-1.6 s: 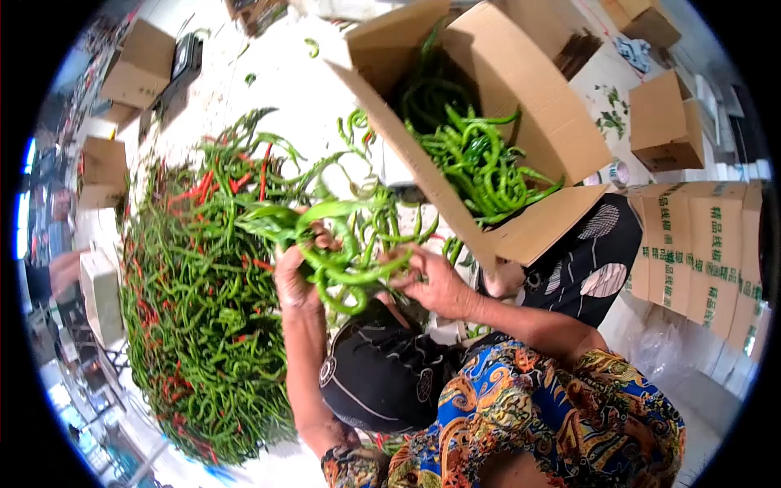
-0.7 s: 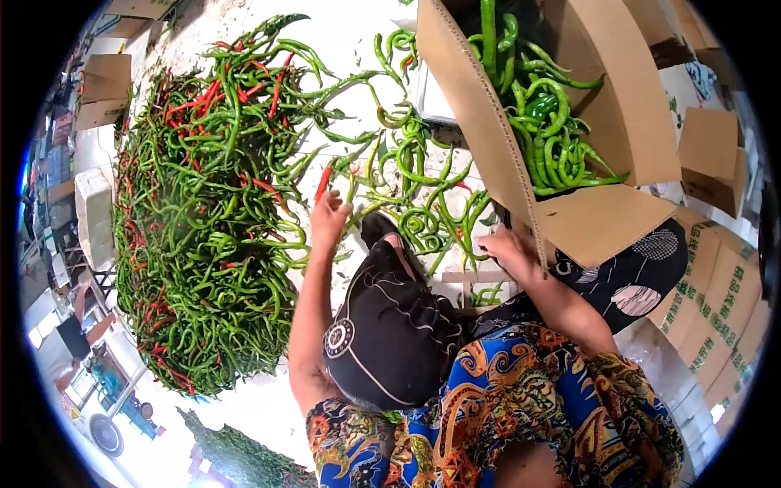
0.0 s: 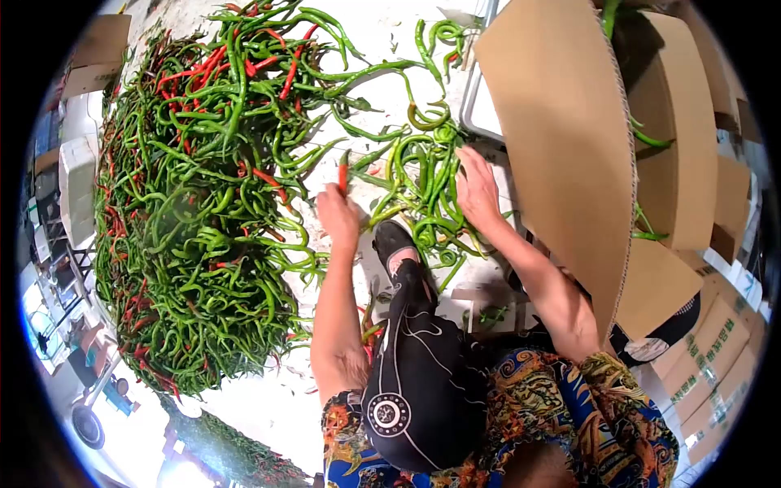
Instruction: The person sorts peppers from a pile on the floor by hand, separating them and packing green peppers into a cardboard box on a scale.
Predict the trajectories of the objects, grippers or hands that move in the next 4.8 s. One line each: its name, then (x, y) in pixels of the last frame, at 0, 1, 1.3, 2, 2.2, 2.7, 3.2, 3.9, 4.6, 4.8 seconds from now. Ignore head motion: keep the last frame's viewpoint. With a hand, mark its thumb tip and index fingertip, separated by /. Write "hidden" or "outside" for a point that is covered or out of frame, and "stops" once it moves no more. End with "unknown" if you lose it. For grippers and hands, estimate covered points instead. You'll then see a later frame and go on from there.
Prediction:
small red pepper: (343, 176) (365, 175) (387, 147) (413, 139) (400, 116) hidden hidden hidden hidden hidden
bunch of thin curly green peppers: (427, 183) (419, 178) (412, 140) (471, 127) (549, 80) hidden hidden hidden hidden hidden
broken olive-green pepper: hidden hidden hidden hidden hidden hidden hidden (428, 173) (467, 187) (440, 192)
left hand: (345, 198)/(339, 191) (381, 193)/(369, 179) (433, 183)/(396, 162) (425, 174)/(411, 161) (403, 165)/(387, 147) unknown
right hand: (464, 178)/(459, 151) (453, 208)/(473, 158) (432, 190)/(440, 151) (421, 210)/(425, 180) (446, 229)/(449, 193) (476, 268)/(477, 254) (477, 286)/(484, 282) (453, 205)/(444, 183) (460, 210)/(466, 207) (448, 205)/(446, 199)

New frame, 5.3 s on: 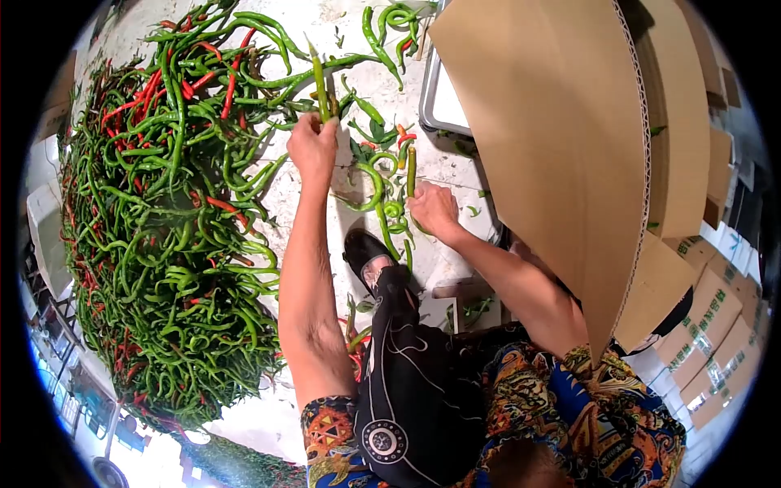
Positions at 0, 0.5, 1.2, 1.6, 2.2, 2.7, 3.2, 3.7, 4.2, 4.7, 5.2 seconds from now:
long yellowish-green pepper: (321, 88) (365, 158) outside hidden hidden hidden hidden hidden hidden hidden hidden
broken olive-green pepper: (411, 173) (395, 176) hidden hidden hidden hidden hidden hidden hidden hidden hidden
clump of green and red peppers: hidden hidden hidden hidden (181, 137) (181, 137) (182, 113) (220, 141) (240, 129) (272, 169) (272, 182)
left hand: (334, 120)/(319, 121) (396, 202)/(356, 177) (266, 16)/(270, 27) unknown
right hand: (411, 200)/(420, 201) (394, 207)/(391, 193) (398, 222)/(389, 217) (408, 211)/(402, 205) (430, 252)/(429, 242) (432, 253)/(446, 263) (427, 250)/(439, 256) (409, 251)/(419, 254) (419, 246)/(425, 249) (417, 250)/(424, 252) (431, 225)/(433, 227)

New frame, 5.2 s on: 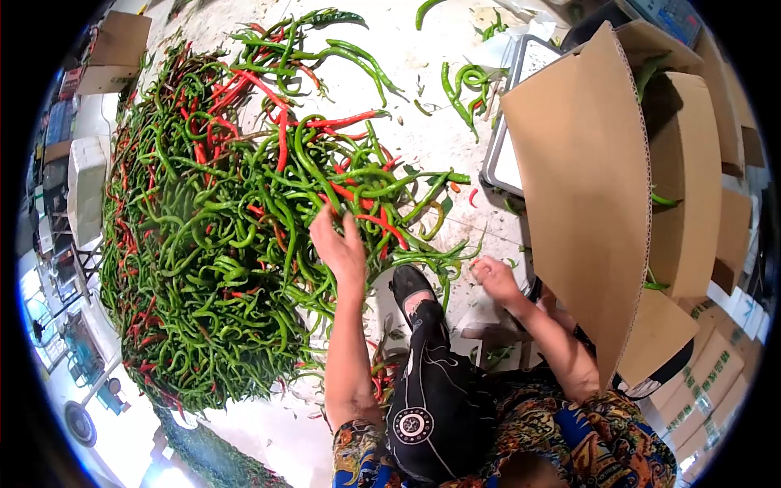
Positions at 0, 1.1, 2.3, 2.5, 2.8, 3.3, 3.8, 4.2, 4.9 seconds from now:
long curved red pepper: (372, 217) (240, 240) (378, 361) hidden hidden hidden hidden hidden hidden
long thick green pepper: (310, 165) (185, 328) (705, 421) (683, 454) (696, 434) (663, 450) (674, 393) (644, 411) (644, 394)
hooked green pepper: hidden hidden hidden hidden hidden hidden hidden (456, 246) (642, 324)
left hand: (350, 215)/(331, 205) (301, 308)/(295, 283) (363, 377)/(355, 371) (383, 368)/(377, 356) (425, 313)/(430, 281) (495, 310)/(521, 285) (412, 229)/(420, 238) (477, 320)/(486, 312) (375, 221)/(359, 196)
right hand: (474, 271)/(475, 272) (471, 315)/(471, 314) (724, 378)/(696, 352) (727, 371)/(667, 407) (722, 331)/(672, 392) (683, 376)/(647, 399) (690, 370)/(676, 350) (635, 378)/(621, 374) (622, 372)/(606, 354)

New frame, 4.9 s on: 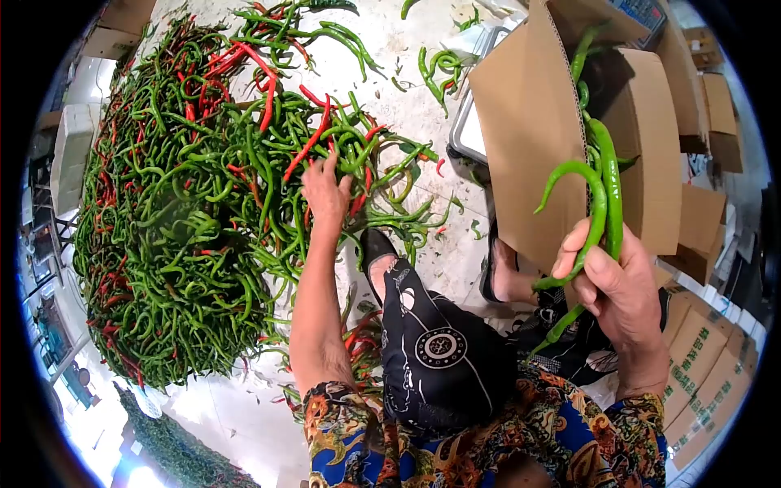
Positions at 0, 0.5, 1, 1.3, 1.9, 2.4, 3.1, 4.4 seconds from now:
long thick green pepper: (613, 213) (616, 211) (584, 227) (595, 220) (622, 216) (750, 216) hidden hidden
hooked green pepper: (597, 195) (600, 204) (571, 216) (579, 208) (604, 189) (745, 191) hidden hidden
pair of curved green peppers: hidden (352, 205) (525, 218) (547, 231) (577, 204) (743, 169) hidden hidden
left hand: (346, 179)/(333, 154) (317, 192)/(333, 180) (506, 186)/(524, 174) (433, 201)/(440, 178) (433, 180)/(454, 176) (400, 196)/(404, 180) (327, 227)/(325, 219) (321, 180)/(306, 156)
right hand: (590, 244)/(569, 239) (599, 260)/(570, 265) (541, 261)/(536, 210) (576, 262)/(543, 205) (615, 236)/(583, 193) (739, 207)/(738, 160) (564, 337)/(554, 315) (539, 358)/(528, 322)

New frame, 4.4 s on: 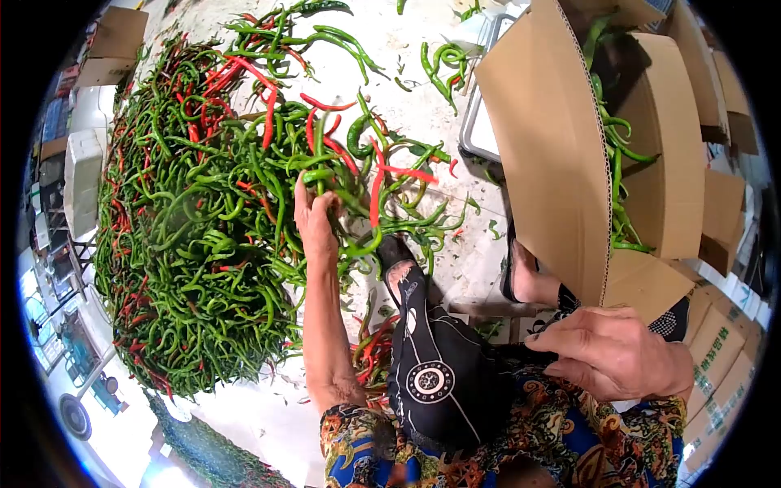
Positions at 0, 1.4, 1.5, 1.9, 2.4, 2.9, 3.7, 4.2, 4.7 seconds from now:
long hooked olive-green pepper: (348, 199) hidden hidden (639, 393) (251, 379) outside (673, 443) (649, 289) (583, 352)
long slender green pepper: hidden hidden hidden (590, 456) (222, 435) outside outside (647, 307) (608, 355)
coiled green pepper: hidden hidden hidden outside (315, 480) outside outside (565, 390) (578, 403)
straight green pepper: hidden outside outside outside (416, 480) outside outside (510, 482) (559, 439)
green leaf: hidden (658, 416) (639, 430) (564, 399) (526, 414) hidden hidden hidden hidden
left hand: (330, 194)/(314, 170) outside outside outside/(526, 436) outside/(341, 432) outside/(405, 453) outside/(494, 436) (543, 398)/(547, 382) (538, 413)/(551, 335)
right hand: (551, 375)/(540, 343) (546, 326)/(628, 245) (548, 338)/(648, 248) (578, 409)/(540, 405) (520, 445)/(510, 399) (641, 312)/(575, 183) (693, 396)/(642, 403) (533, 436)/(512, 402) (575, 422)/(524, 405)

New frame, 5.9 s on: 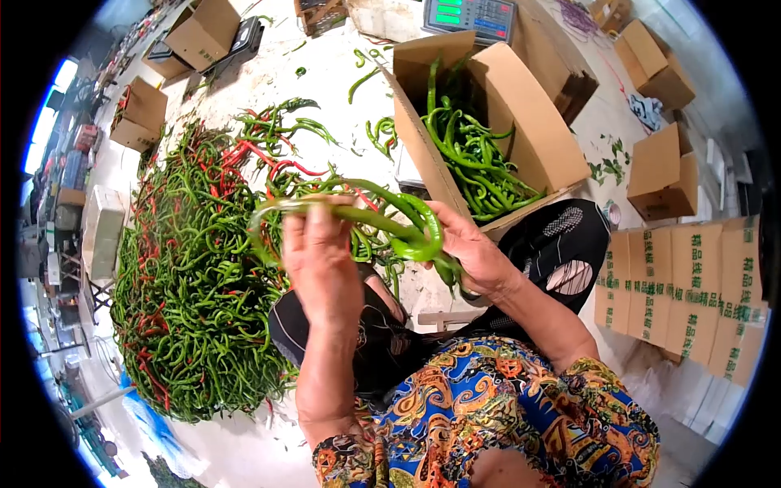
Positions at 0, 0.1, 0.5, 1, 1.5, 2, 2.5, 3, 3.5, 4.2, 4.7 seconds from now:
long hooked olive-green pepper: (354, 215) (323, 214) (230, 293) hidden hidden hidden hidden hidden hidden hidden hidden
long slender green pepper: (384, 195) (393, 186) (415, 188) (383, 232) (264, 223) hidden hidden hidden hidden hidden hidden
coiled green pepper: (421, 242) (412, 239) (437, 243) (414, 275) (462, 272) (516, 193) (485, 209) (453, 171) (496, 174) (522, 176) hidden
straight green pepper: (447, 268) (445, 263) (472, 278) (447, 265) (479, 260) (512, 255) (444, 196) (393, 157) (554, 84) hidden hidden
left hand: (313, 208)/(321, 197) (258, 214)/(268, 200) (218, 282)/(223, 279) (289, 285)/(291, 264) (233, 200)/(240, 201) (445, 152)/(431, 151) (454, 237)/(452, 215) (430, 186)/(420, 179) (530, 95)/(532, 90) (473, 194)/(477, 194) (455, 111)/(450, 107)
right hand: (428, 229)/(408, 202) (435, 220)/(413, 200) (453, 239)/(434, 220) (429, 269)/(418, 249) (463, 284)/(439, 265) (505, 209)/(469, 187) (467, 233)/(445, 204) (449, 290)/(434, 236) (443, 285)/(434, 284) (425, 301)/(420, 295) (424, 299)/(417, 293)

